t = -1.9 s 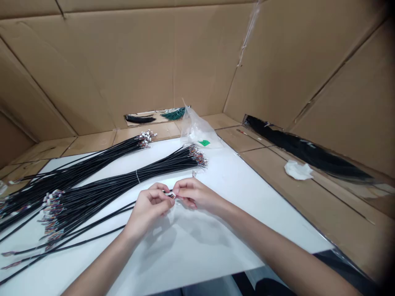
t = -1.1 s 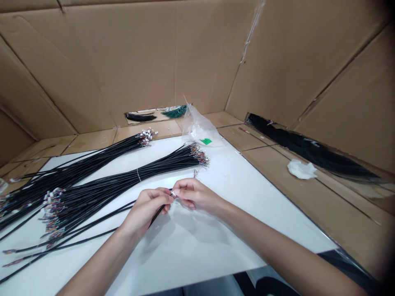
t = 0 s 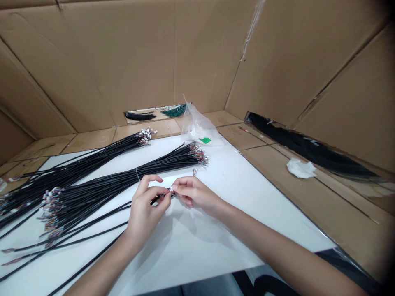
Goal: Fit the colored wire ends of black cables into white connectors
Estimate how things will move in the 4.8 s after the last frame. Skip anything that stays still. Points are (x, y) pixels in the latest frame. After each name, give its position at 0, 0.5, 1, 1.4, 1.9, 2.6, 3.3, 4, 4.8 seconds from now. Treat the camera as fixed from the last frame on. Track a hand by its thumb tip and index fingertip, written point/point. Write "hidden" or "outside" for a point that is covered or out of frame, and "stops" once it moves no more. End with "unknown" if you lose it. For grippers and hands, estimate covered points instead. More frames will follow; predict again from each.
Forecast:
black cable with colored wire ends: (102, 253) (99, 256) (99, 255) (96, 255) (94, 256) (93, 257) (91, 256) (85, 266) (73, 276)

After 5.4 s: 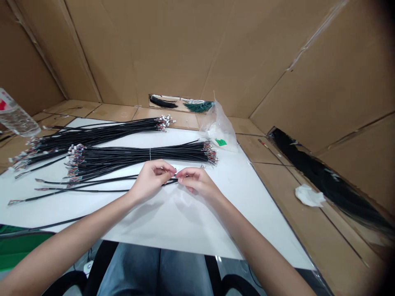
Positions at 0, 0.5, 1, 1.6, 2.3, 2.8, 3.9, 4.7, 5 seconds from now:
black cable with colored wire ends: (77, 219) (77, 219) (80, 215) (81, 216) (78, 219) (79, 220) (117, 189) (105, 202) (86, 212)
left hand: (174, 172)/(176, 174) (174, 175)/(178, 173) (178, 175)/(178, 176) (180, 177)/(180, 181) (178, 177)/(177, 181) (179, 175)/(178, 176) (175, 172)/(178, 176) (174, 178)/(180, 177) (175, 177)/(178, 176)
right hand: (178, 180)/(176, 178) (180, 178)/(178, 178) (180, 174)/(180, 179) (180, 173)/(182, 182) (179, 174)/(181, 181) (179, 171)/(181, 180) (182, 171)/(181, 175) (180, 174)/(180, 181) (179, 175)/(179, 181)

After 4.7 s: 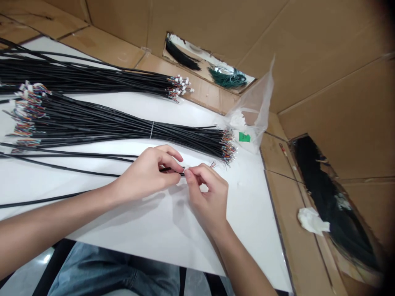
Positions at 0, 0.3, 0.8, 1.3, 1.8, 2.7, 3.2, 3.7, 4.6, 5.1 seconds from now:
black cable with colored wire ends: (65, 196) (26, 210) (43, 205) (8, 205) (32, 208) (45, 37) hidden hidden hidden hidden
black cable with colored wire ends: (83, 171) (83, 171) (83, 171) (83, 171) (83, 171) (83, 171) (83, 171) (96, 179) (61, 201) (68, 194)
small white connector: (186, 170) (185, 168) (188, 168) (196, 163) (224, 158) hidden hidden hidden hidden hidden
left hand: (178, 174)/(187, 175) (180, 176)/(186, 175) (185, 167)/(187, 166) (177, 164)/(183, 152) (135, 175)/(135, 170) (114, 57)/(113, 47) (177, 146)/(176, 138) (213, 172)/(203, 171) (212, 173)/(201, 169) (205, 171)/(194, 172)
right hand: (187, 171)/(186, 181) (186, 171)/(183, 180) (191, 168)/(190, 174) (198, 164)/(194, 168) (232, 160)/(220, 160) (236, 154)/(216, 156) (236, 155)/(221, 153) (285, 153)/(262, 151) (256, 162)/(254, 159) unknown

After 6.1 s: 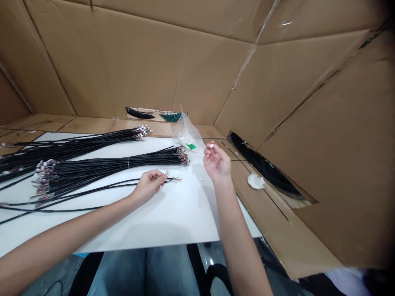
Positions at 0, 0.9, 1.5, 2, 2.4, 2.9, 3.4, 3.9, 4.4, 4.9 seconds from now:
black cable with colored wire ends: (83, 209) (99, 201) (105, 198) stops
small white connector: (211, 146) (172, 167) (167, 169) (167, 173) (169, 176) (168, 170) (165, 175) stops
left hand: (170, 176)/(164, 181) (166, 174)/(162, 183) (166, 174)/(163, 182) (164, 172)/(165, 175) (163, 172)/(165, 176) stops
right hand: (211, 145)/(212, 145) (171, 166)/(168, 163) (170, 169)/(164, 168) (169, 174)/(162, 173) (168, 176)/(163, 178) (168, 170)/(167, 168) (165, 175)/(164, 171) (166, 176)/(165, 169) (165, 178)/(163, 170) (163, 179)/(163, 171)

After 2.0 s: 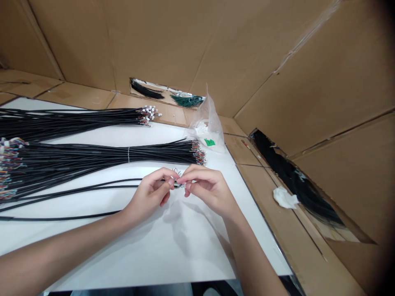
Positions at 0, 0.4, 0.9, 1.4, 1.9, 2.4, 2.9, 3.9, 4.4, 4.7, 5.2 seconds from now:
left hand: (177, 179)/(177, 182) (175, 179)/(177, 184) (176, 183)/(172, 187) (173, 183)/(169, 187) (172, 182)/(169, 187) (173, 181)/(170, 188) (173, 183)/(170, 188) (174, 183)/(173, 189) (175, 187)/(179, 189) (173, 190)/(179, 188) (171, 183)/(172, 178)
right hand: (185, 185)/(177, 184) (184, 187)/(177, 190) (184, 179)/(182, 174) (179, 186)/(177, 179) (182, 189)/(181, 177) (180, 192)/(179, 180) (177, 192)/(177, 180) (176, 189)/(177, 184) (177, 190)/(182, 181) (176, 187)/(182, 180) (179, 183)/(181, 166)

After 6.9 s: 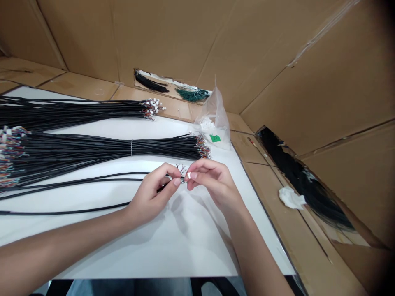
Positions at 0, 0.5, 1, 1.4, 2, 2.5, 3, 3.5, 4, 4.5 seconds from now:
small white connector: (188, 176) (187, 182) (186, 183) (185, 183) (183, 184) (182, 183) stops
left hand: (181, 178)/(179, 181) (180, 179)/(176, 183) (181, 179)/(176, 184) (181, 179)/(177, 185) (181, 180)/(181, 187) (177, 186)/(184, 184) (178, 190)/(184, 186) (176, 182)/(182, 180) (176, 184)/(183, 183) (175, 186)/(182, 184)
right hand: (188, 174)/(189, 173) (186, 181)/(190, 180) (187, 182)/(189, 180) (185, 183)/(188, 181) (181, 186)/(186, 182) (180, 189)/(187, 179) (179, 185)/(186, 180) stops

